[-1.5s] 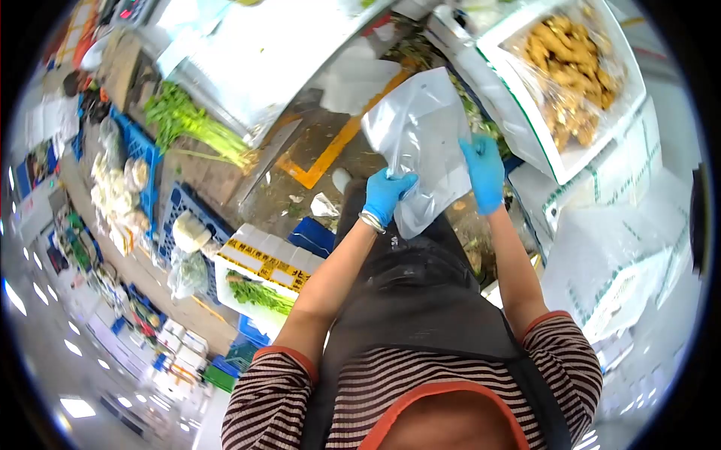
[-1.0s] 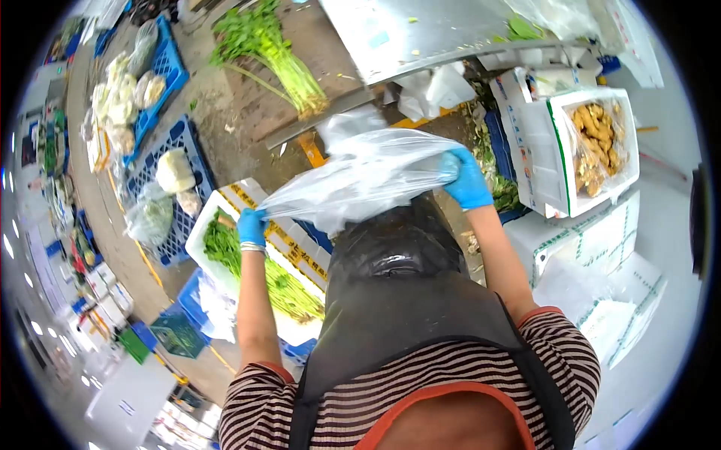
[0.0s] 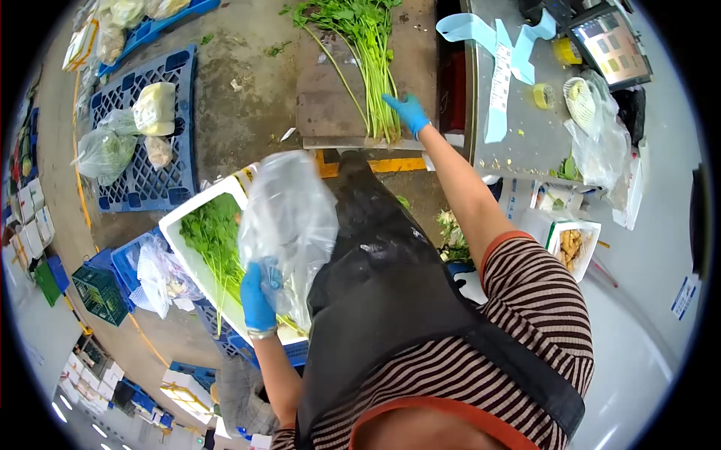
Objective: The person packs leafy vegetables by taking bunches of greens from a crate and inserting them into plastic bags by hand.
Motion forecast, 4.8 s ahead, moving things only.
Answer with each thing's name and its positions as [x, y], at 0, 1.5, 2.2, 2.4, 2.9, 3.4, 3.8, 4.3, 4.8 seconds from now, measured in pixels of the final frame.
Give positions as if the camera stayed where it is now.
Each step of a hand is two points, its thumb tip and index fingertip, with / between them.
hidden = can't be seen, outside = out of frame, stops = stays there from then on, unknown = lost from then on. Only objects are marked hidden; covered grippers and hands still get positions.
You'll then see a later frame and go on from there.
clear plastic bag: [287, 231] [242, 126] [289, 144] [303, 145] [285, 150] [273, 156] [224, 149] [296, 109] [326, 145]
bunch of celery: [370, 62] [280, 26] [278, 152] [301, 139] [288, 140] [264, 153] [225, 147] [318, 98] [326, 149]
left hand: [256, 266]/[271, 260] [208, 122]/[208, 120] [192, 190]/[189, 177] [210, 195]/[205, 180] [212, 155]/[221, 163] [179, 153]/[204, 139] [82, 217]/[96, 183] [219, 173]/[195, 116] [244, 183]/[256, 193]
right hand: [379, 101]/[395, 100] [234, 27]/[228, 18] [303, 130]/[299, 127] [326, 135]/[323, 132] [357, 149]/[346, 123] [337, 165]/[346, 114] [323, 130]/[320, 127] [250, 163]/[232, 151] [353, 94]/[353, 92]

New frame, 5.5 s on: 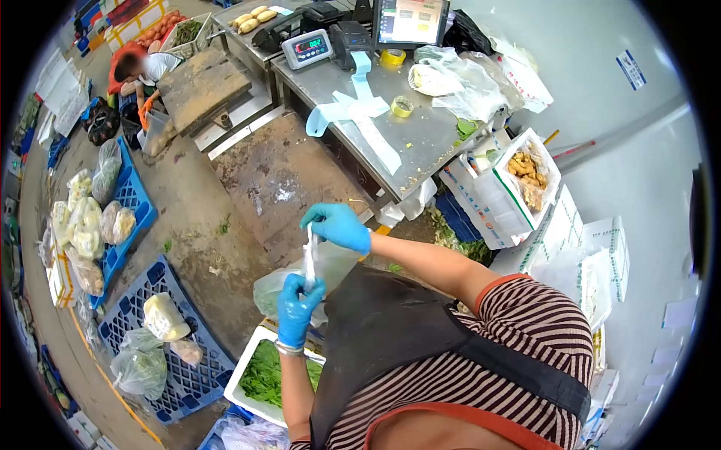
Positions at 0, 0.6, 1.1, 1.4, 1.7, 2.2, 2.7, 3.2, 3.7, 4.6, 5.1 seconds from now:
clear plastic bag: [299, 281] [270, 191] [284, 191] [288, 186] [288, 186] [288, 186] [288, 186] [288, 186] [280, 193] [286, 198] [266, 194]
bunch of celery: [287, 287] [266, 186] [272, 177] [275, 173] [275, 173] [275, 173] [275, 173] [275, 173] [267, 179] [269, 184] [266, 210]
blue strip of printed labels: [374, 137] [374, 137] [374, 137] [374, 137] [374, 137] [373, 140] [373, 144] [368, 137] [355, 155] [350, 160] [347, 148]
small white label sticker: hidden hidden hidden hidden hidden hidden [384, 139] [390, 94] [274, 169] [280, 168] hidden
left hand: [319, 286]/[307, 289] [277, 190]/[275, 192] [342, 214]/[334, 214] [325, 198]/[308, 196] [373, 170]/[370, 170] [388, 151]/[384, 161] [387, 161]/[382, 159] [382, 153]/[375, 155] [298, 228]/[282, 204] [283, 231]/[285, 226] [235, 197]/[231, 193]
right hand: [311, 234]/[306, 233] [278, 134]/[265, 143] [366, 169]/[352, 160] [405, 162]/[405, 155] [401, 160]/[401, 156] [395, 151]/[393, 150] [390, 145]/[389, 144] [391, 97]/[390, 96] [279, 172]/[275, 171] [340, 135]/[342, 125] [359, 135]/[364, 136]

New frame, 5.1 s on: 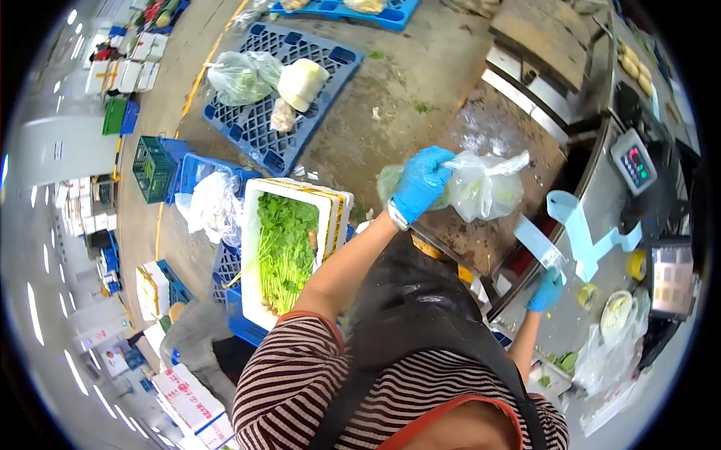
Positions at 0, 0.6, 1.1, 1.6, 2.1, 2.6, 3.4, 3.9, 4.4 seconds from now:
clear plastic bag: [467, 187] [293, 130] [230, 80] [330, 177] [324, 229] [329, 209] [263, 91] stops
bunch of celery: [451, 188] [293, 134] [230, 89] [337, 163] [327, 198] [328, 189] [263, 91] stops
blue strip of printed labels: [541, 244] [571, 288] [571, 312] [564, 313] [569, 307] [566, 311] [553, 323] [539, 328] [551, 312]
small white label sticker: hidden hidden hidden hidden [332, 200] [317, 173] hidden hidden hidden
left hand: [448, 171]/[452, 162] [216, 132]/[221, 125] [197, 98]/[196, 96] [246, 194]/[251, 191] [270, 258]/[275, 255] [251, 196]/[255, 190] [346, 124]/[350, 117] [540, 342]/[540, 336] [544, 350]/[541, 347]
right hand: [554, 268]/[554, 270] [578, 306]/[577, 304] [577, 326]/[574, 324] [568, 326]/[565, 326] [572, 317]/[571, 317] [568, 323]/[565, 320] [560, 343]/[555, 341] [560, 361]/[557, 354] [585, 341]/[592, 333]

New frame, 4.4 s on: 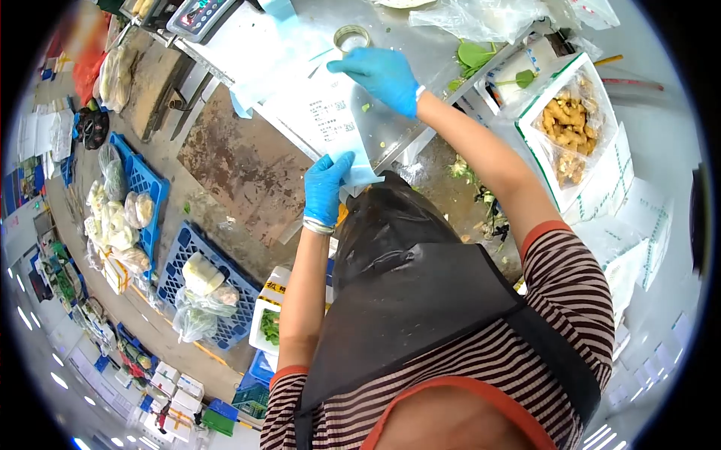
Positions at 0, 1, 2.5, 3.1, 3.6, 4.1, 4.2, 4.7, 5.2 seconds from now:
bunch of celery with roots: hidden hidden hidden [342, 359] [337, 352] [343, 362] [338, 367] [298, 386] [307, 364]
left hand: [350, 155]/[354, 154] [316, 191]/[320, 183] [365, 370]/[364, 369] [365, 361]/[366, 361] [355, 351]/[352, 350] [337, 366]/[337, 366] [333, 372]/[333, 372] [333, 391]/[335, 387] [372, 345]/[364, 354]
right hand: [349, 73]/[332, 66] [433, 220]/[431, 206] [339, 344]/[335, 339] [356, 370]/[364, 364] [350, 357]/[356, 355] [355, 370]/[361, 368] [350, 375]/[357, 373] [316, 394]/[320, 392] [326, 373]/[328, 370]

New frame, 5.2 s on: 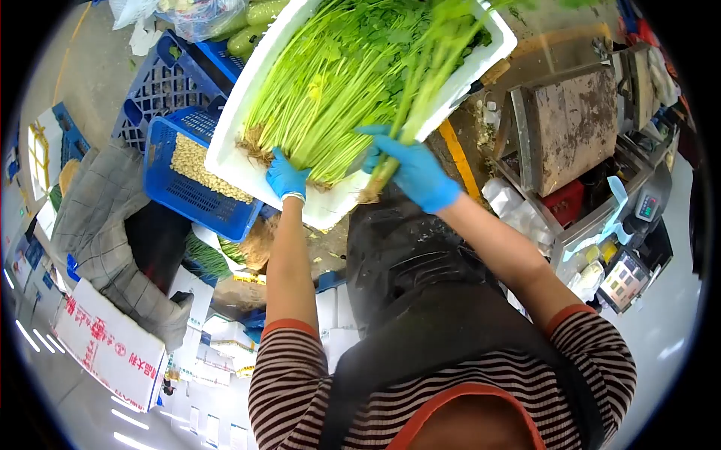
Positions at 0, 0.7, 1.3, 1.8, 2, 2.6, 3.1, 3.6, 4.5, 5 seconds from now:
bunch of celery with roots: [422, 96] [347, 122] [386, 128] [431, 159] [438, 190] [568, 101] [402, 155] [438, 190] [630, 177] [598, 155]
single celery plant: hidden hidden hidden hidden hidden hidden [361, 224] [411, 196] [651, 192] [615, 163]
left hand: [308, 171]/[278, 150] [323, 203]/[308, 177] [300, 165]/[307, 163] [332, 150]/[324, 138] [347, 144]/[348, 130] [422, 234]/[505, 205] [372, 166]/[396, 170] [431, 207]/[461, 189] [652, 206]/[646, 185] [619, 174]/[610, 165]
right hand: [380, 141]/[363, 136] [314, 164]/[313, 176] [367, 176]/[358, 176] [414, 220]/[388, 199] [423, 284]/[392, 256] [479, 373]/[480, 318] [406, 218]/[383, 207] [433, 288]/[427, 236] [628, 212]/[627, 188] [594, 175]/[595, 174]

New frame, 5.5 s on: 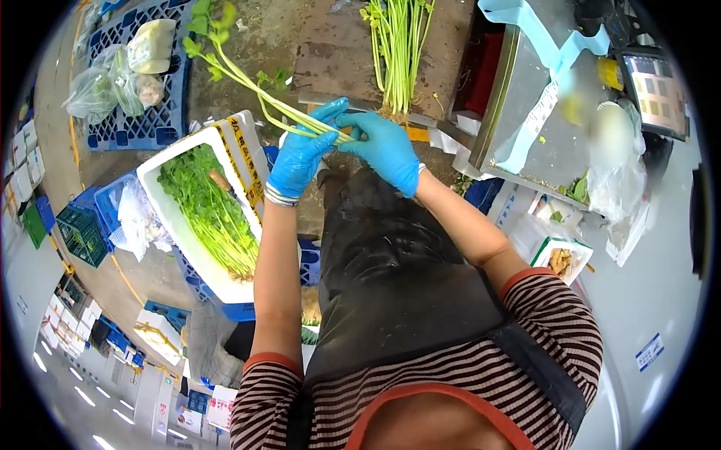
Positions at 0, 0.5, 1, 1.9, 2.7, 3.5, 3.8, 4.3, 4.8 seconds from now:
single celery plant: [284, 110] [292, 143] [343, 182] [326, 172] outside [404, 39] hidden hidden hidden
thin celery stalk: hidden hidden hidden [482, 310] hidden [427, 229] stops
left hand: [337, 134]/[338, 104] [338, 187]/[338, 148] [343, 194]/[357, 161] [322, 169]/[331, 146] [445, 9]/outside [381, 70]/[384, 69] [373, 127]/[377, 126] [421, 187]/[420, 182] [459, 216]/[457, 209]
right hand: [343, 146]/[344, 127] [354, 198]/[357, 183] [371, 210]/[373, 200] [450, 286]/[452, 271] [466, 238]/[464, 244] [423, 240]/[422, 242] [407, 258]/[393, 264] [465, 224]/[463, 223] [523, 164]/[521, 160]

